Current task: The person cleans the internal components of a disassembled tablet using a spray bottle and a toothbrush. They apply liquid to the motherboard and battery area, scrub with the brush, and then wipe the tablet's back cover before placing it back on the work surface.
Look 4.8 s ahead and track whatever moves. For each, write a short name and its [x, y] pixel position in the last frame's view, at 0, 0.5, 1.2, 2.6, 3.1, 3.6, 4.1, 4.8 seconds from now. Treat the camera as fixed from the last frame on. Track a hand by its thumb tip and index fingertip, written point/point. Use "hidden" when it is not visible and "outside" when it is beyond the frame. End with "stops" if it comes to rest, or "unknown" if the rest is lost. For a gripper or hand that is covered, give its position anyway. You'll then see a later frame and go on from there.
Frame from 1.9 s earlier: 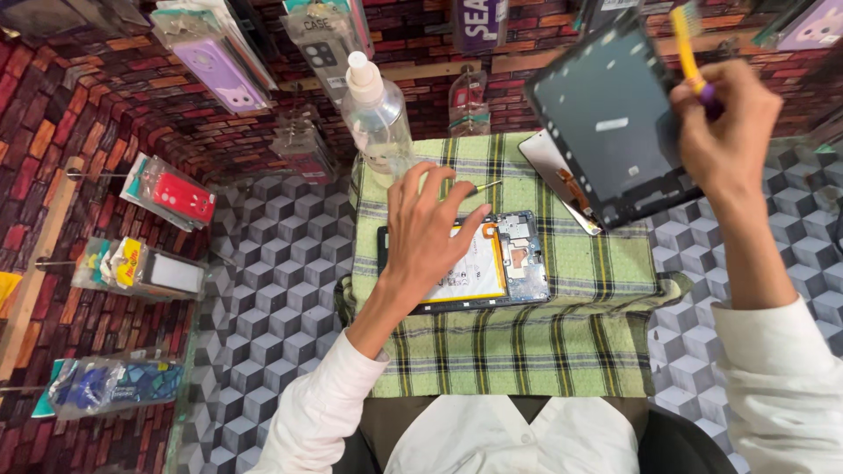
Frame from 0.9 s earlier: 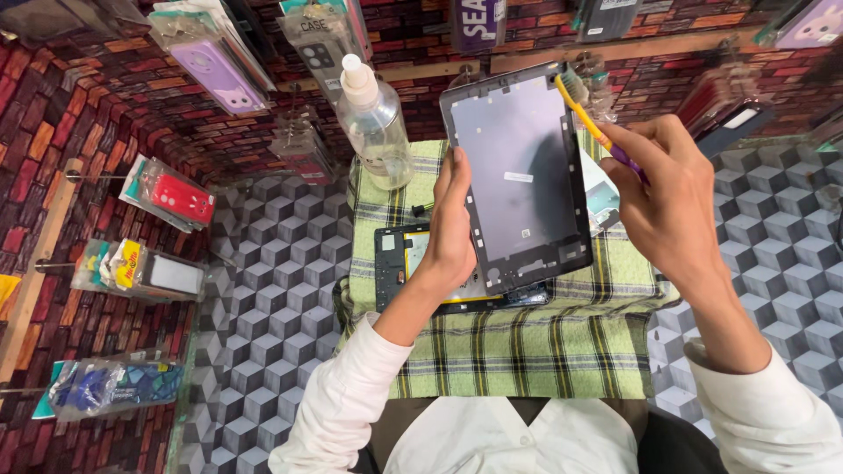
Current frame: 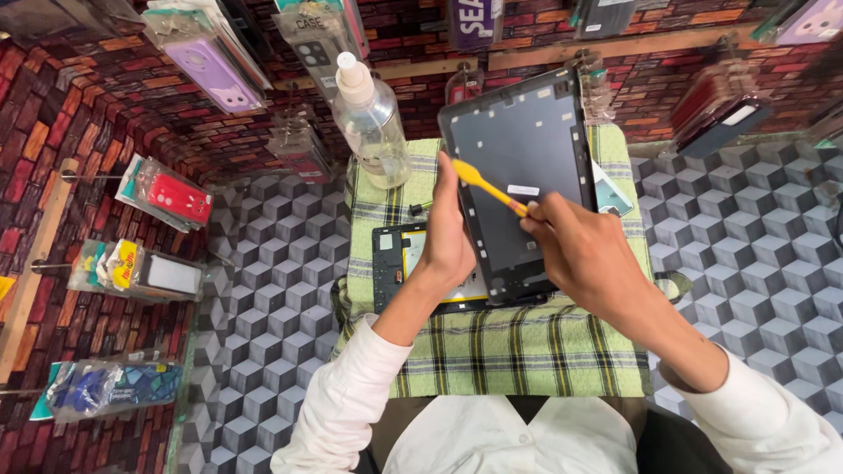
gray tablet back cover: [519, 187] [503, 173] [487, 175] [508, 182] [471, 150] [509, 174] [557, 217] [518, 184]
yellow and purple toothbrush: [519, 208] [533, 274] [640, 266] [618, 225] [574, 282] [533, 275] [567, 177] [592, 234]
left hand: [442, 151]/[498, 152] [392, 142]/[425, 131] [377, 151]/[411, 150] [393, 147]/[427, 152] [349, 130]/[376, 104] [398, 136]/[431, 136] [475, 145]/[499, 168] [422, 134]/[449, 148]
right hand: [531, 226]/[546, 221] [550, 293]/[559, 282] [662, 291]/[665, 280] [640, 248]/[647, 246] [600, 301]/[593, 294] [561, 289]/[553, 273] [599, 194]/[589, 195] [624, 249]/[618, 246]

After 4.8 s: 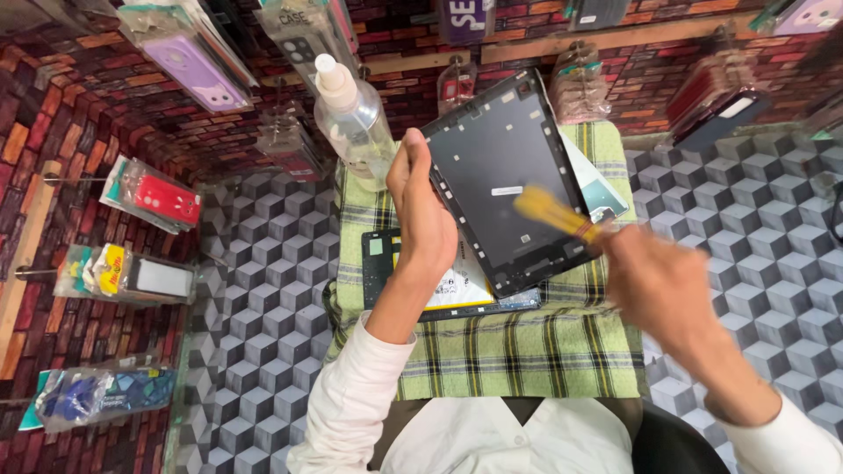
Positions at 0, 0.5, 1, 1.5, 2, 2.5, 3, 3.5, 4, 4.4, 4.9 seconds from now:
gray tablet back cover: [508, 182] [486, 228] [432, 254] [412, 250] [462, 250] [555, 189] [606, 154] [514, 195] [447, 248] [394, 226] [418, 240]
yellow and purple toothbrush: [585, 230] [636, 220] [535, 262] [606, 229] [534, 361] [699, 317] [778, 243] [642, 183] [572, 182] [567, 191] [578, 202]
left hand: [409, 131]/[438, 145] [405, 117]/[438, 133] [434, 123]/[445, 164] [400, 125]/[416, 165] [390, 132]/[434, 156] [414, 128]/[466, 129] [486, 220]/[478, 194] [454, 213]/[472, 194] [423, 241]/[443, 217] [410, 249]/[470, 240] [420, 257]/[489, 261]
right hand: [618, 246]/[611, 243] [646, 238]/[658, 239] [569, 285]/[558, 275] [625, 250]/[627, 241] [526, 369]/[534, 306] [669, 244]/[682, 240] [696, 213]/[714, 214] [634, 208]/[636, 177] [597, 204]/[580, 164] [563, 197]/[570, 168] [505, 226]/[504, 160]

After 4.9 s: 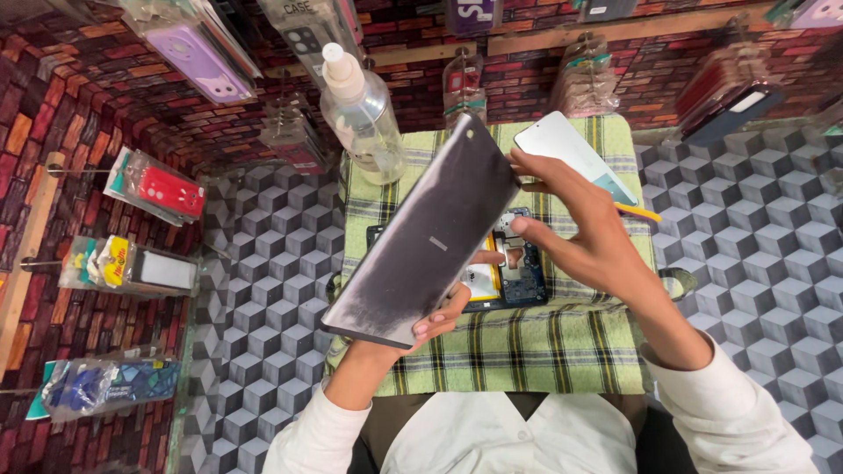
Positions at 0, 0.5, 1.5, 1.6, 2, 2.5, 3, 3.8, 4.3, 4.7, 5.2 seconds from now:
gray tablet back cover: [424, 237] [441, 243] [459, 278] [459, 278] [460, 278] [462, 274] [459, 268] [468, 258] [473, 233] [453, 243] [471, 249]
opened tablet body with battery: [474, 267] [474, 267] [474, 267] [474, 267] [474, 267] [474, 267] [474, 267] [468, 263] [472, 239] [452, 257] [470, 253]
left hand: [426, 254]/[496, 259] [393, 262]/[453, 263] [395, 296]/[364, 239] [395, 295]/[364, 238] [398, 288]/[377, 241] [402, 286]/[378, 248] [397, 302]/[375, 248] [395, 311]/[392, 270] [397, 250]/[393, 232] [363, 253]/[357, 242] [385, 261]/[380, 254]
right hand: [512, 223]/[512, 157] [543, 228]/[545, 208] [530, 283]/[536, 243] [529, 282]/[535, 243] [523, 295]/[528, 242] [534, 329]/[524, 275] [537, 326]/[517, 289] [565, 268]/[552, 253] [541, 237]/[542, 213] [527, 261]/[544, 232] [569, 248]/[557, 225]

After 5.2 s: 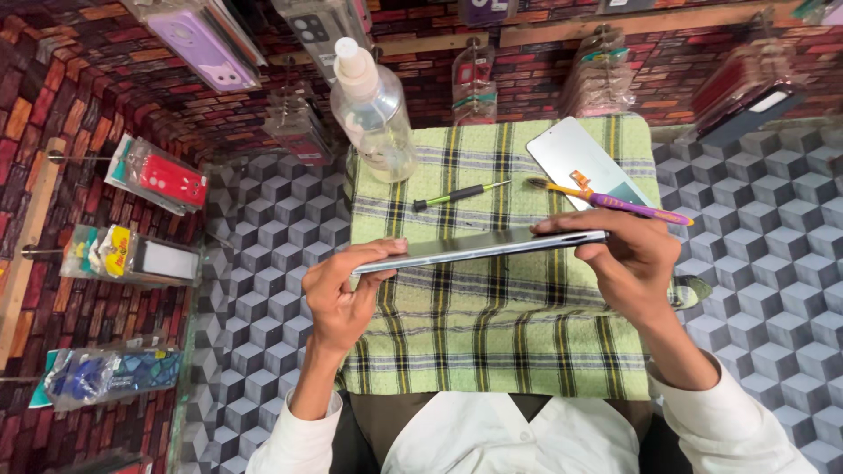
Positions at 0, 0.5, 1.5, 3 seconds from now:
gray tablet back cover: [477, 246] [483, 244] [490, 248] [566, 199]
opened tablet body with battery: [477, 253] [483, 248] [490, 252] [566, 208]
left hand: [388, 257]/[383, 251] [403, 254]/[388, 232] [400, 265]/[395, 256] [497, 216]/[491, 199]
right hand: [579, 248]/[567, 223] [569, 249]/[564, 223] [580, 241]/[568, 227] [557, 247]/[571, 218]

